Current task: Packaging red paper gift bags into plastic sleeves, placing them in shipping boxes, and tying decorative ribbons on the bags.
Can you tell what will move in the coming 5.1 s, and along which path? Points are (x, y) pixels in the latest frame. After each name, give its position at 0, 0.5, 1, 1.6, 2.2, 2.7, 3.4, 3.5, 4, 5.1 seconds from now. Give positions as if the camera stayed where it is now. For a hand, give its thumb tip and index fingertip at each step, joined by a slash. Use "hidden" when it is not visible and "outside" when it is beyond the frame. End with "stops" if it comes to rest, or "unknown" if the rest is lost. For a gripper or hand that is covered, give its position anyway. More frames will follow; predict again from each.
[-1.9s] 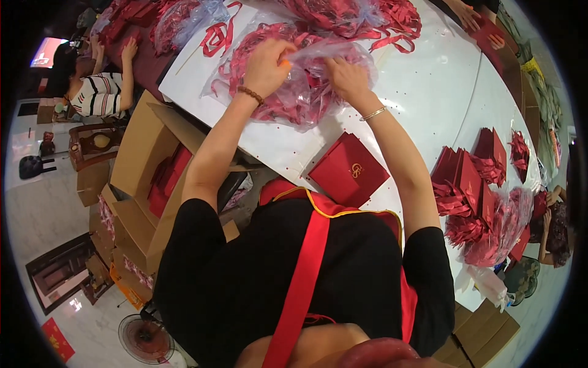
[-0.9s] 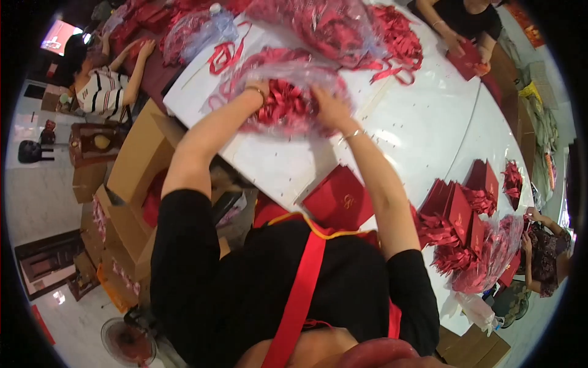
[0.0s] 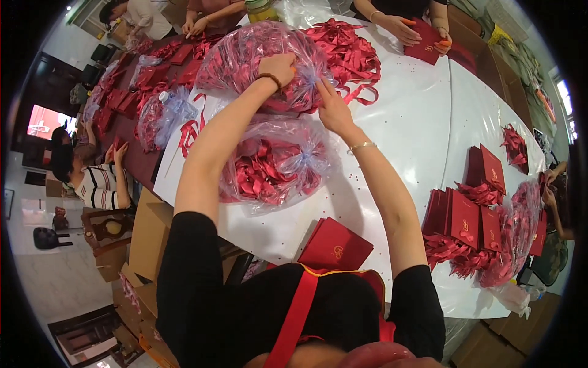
large full clear plastic bag of red ribbons: (262, 66) (263, 63) (252, 57) (236, 56) (253, 68) (252, 75) (248, 74) (252, 70) (260, 69) (247, 69)
left hand: (297, 69)/(291, 63) (275, 56)/(278, 47) (303, 61)/(299, 61) (312, 77)/(311, 71) (281, 89)/(276, 82) (303, 90)/(292, 82) (295, 91)/(290, 67) (293, 95)/(292, 65) (289, 93)/(306, 67) (294, 63)/(303, 47)
right hand: (324, 103)/(319, 85) (311, 85)/(314, 82) (323, 80)/(316, 73) (311, 87)/(309, 69) (322, 86)/(321, 84) (326, 108)/(326, 106) (287, 105)/(289, 105) (285, 111)/(287, 108) (282, 113)/(286, 106) (294, 110)/(299, 107)

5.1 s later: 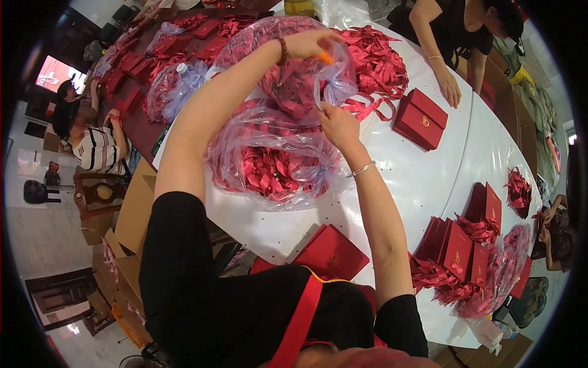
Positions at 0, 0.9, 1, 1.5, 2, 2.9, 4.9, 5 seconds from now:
large full clear plastic bag of red ribbons: (287, 63) (283, 64) (286, 62) (288, 60) (284, 61) (289, 59) (308, 55) (308, 55)
bunch of red ribbons: hidden hidden hidden hidden hidden (333, 89) (311, 101) (298, 105)
left hand: (325, 63)/(338, 49) (290, 76)/(292, 65) (292, 72)/(292, 69) (294, 64)/(295, 62) (292, 75)/(300, 55) (311, 94)/(330, 67) (304, 82)/(311, 81) (280, 86)/(288, 92)
right hand: (316, 112)/(321, 109) (289, 114)/(291, 110) (294, 115)/(290, 110) (304, 123)/(307, 120) (329, 103)/(321, 109) (318, 96)/(336, 91) (315, 115)/(321, 110) (311, 119)/(315, 113)

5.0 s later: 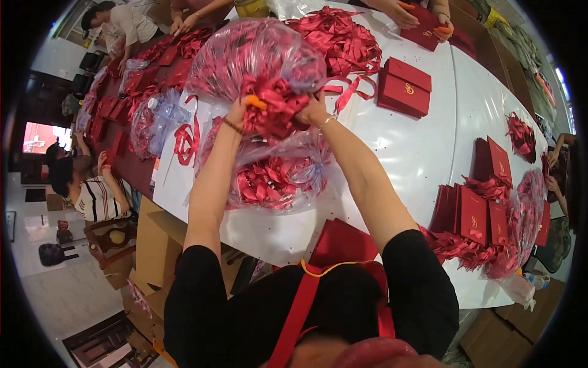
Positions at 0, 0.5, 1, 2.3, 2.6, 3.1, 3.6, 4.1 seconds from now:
large full clear plastic bag of red ribbons: (257, 57) (258, 68) (261, 75) (257, 88) (257, 88) (257, 88) hidden hidden
bunch of red ribbons: (275, 107) (301, 117) (296, 142) (293, 201) stops
stack of flat red paper gift bags: (343, 246) (343, 246) (343, 246) (362, 247) (362, 249) (362, 249) (358, 248) (353, 254)
red paper gift bag with gold logo: (345, 245) (345, 245) (345, 245) (362, 247) (363, 251) (363, 251) (360, 250) (353, 259)
single red satin ribbon: hidden hidden hidden hidden hidden (206, 164) (307, 243) (314, 254)
left hand: (251, 93)/(260, 97) (295, 117)/(298, 101) (286, 156)/(295, 143) (344, 232)/(339, 233) (314, 147)/(312, 136) (205, 174)/(207, 155) (336, 220)/(338, 207) (327, 220)/(334, 209)
right hand: (293, 116)/(296, 109) (315, 84)/(327, 78) (331, 76)/(326, 74) (372, 240)/(391, 222) (374, 245)/(391, 227) (375, 246)/(389, 226) (368, 244)/(389, 226) (361, 246)/(370, 231)

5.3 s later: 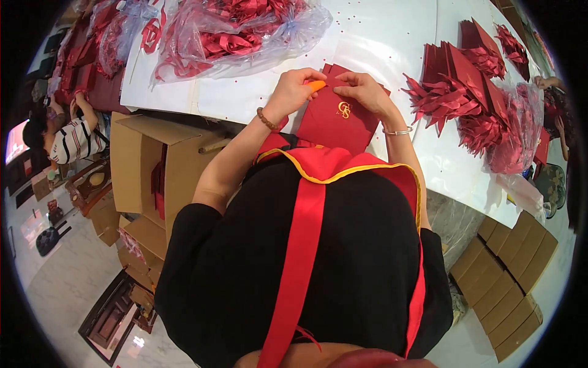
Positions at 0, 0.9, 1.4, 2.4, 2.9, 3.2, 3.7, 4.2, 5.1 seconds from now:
single red satin ribbon: (283, 122) (288, 127) (283, 123) (284, 122) (291, 115) (291, 115) (301, 106) (296, 109) (300, 101)
left hand: (321, 83)/(325, 80) (328, 83)/(325, 80) (330, 82)/(326, 80) (333, 79)/(331, 78) (336, 84)/(334, 79) (334, 84)/(336, 78) (331, 79)/(321, 83) (327, 84)/(325, 86) (319, 74)/(317, 72)
right hand: (336, 90)/(335, 84) (340, 93)/(336, 84) (341, 92)/(336, 81) (343, 89)/(338, 78) (340, 90)/(335, 80) (341, 88)/(335, 79) (339, 101)/(340, 90) (334, 102)/(334, 92) (336, 93)/(340, 83)

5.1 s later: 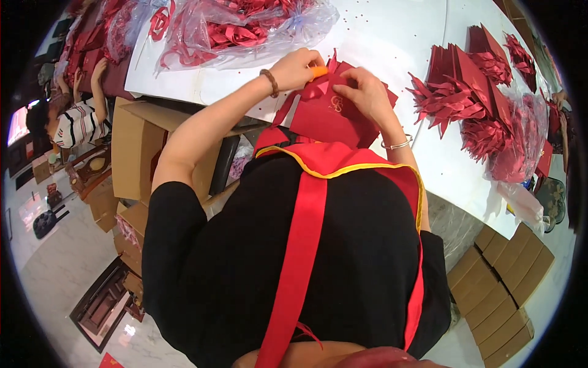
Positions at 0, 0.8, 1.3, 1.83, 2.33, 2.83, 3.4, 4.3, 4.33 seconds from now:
single red satin ribbon: (301, 94) (295, 99) (294, 72) (311, 77) (296, 92) (295, 94) (296, 92) (297, 85) (296, 83)
left hand: (322, 68)/(320, 66) (284, 119)/(291, 80) (245, 62)/(258, 41) (349, 87)/(354, 81) (348, 91)/(355, 81) (348, 89)/(351, 83) (348, 88)/(347, 86) (349, 85)/(346, 83) (348, 83)/(344, 81)
right hand: (338, 88)/(343, 78) (361, 101)/(369, 93) (359, 99)/(363, 94) (363, 96)/(361, 90) (358, 95)/(357, 88) (356, 98)/(357, 89) (356, 97)/(358, 88) (358, 94)/(357, 85) (356, 93)/(356, 83)

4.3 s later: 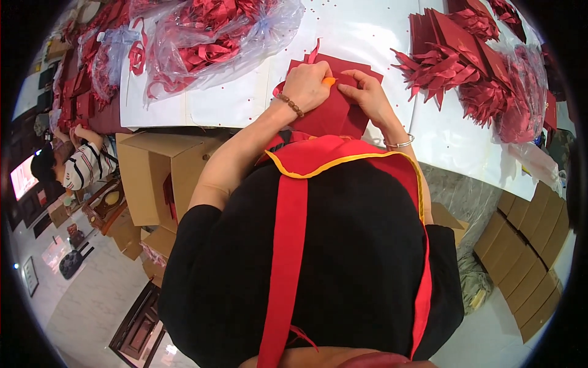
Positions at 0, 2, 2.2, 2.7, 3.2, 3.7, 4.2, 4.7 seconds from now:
single red satin ribbon: (277, 90) (277, 99) (279, 99) (274, 99) (275, 104) (279, 98) (288, 108) (306, 128)
left hand: (330, 79)/(326, 77) (325, 88)/(323, 85) (327, 86)/(324, 83) (324, 87)/(321, 82) (327, 94)/(326, 89) (334, 85)/(333, 75) (336, 78)/(335, 83) (331, 43)/(325, 56)
right hand: (340, 87)/(339, 76) (336, 93)/(341, 85) (336, 93)/(341, 87) (334, 90)/(339, 82) (337, 94)/(338, 88) (347, 90)/(342, 84) (343, 95)/(342, 85) (339, 99)/(342, 89)

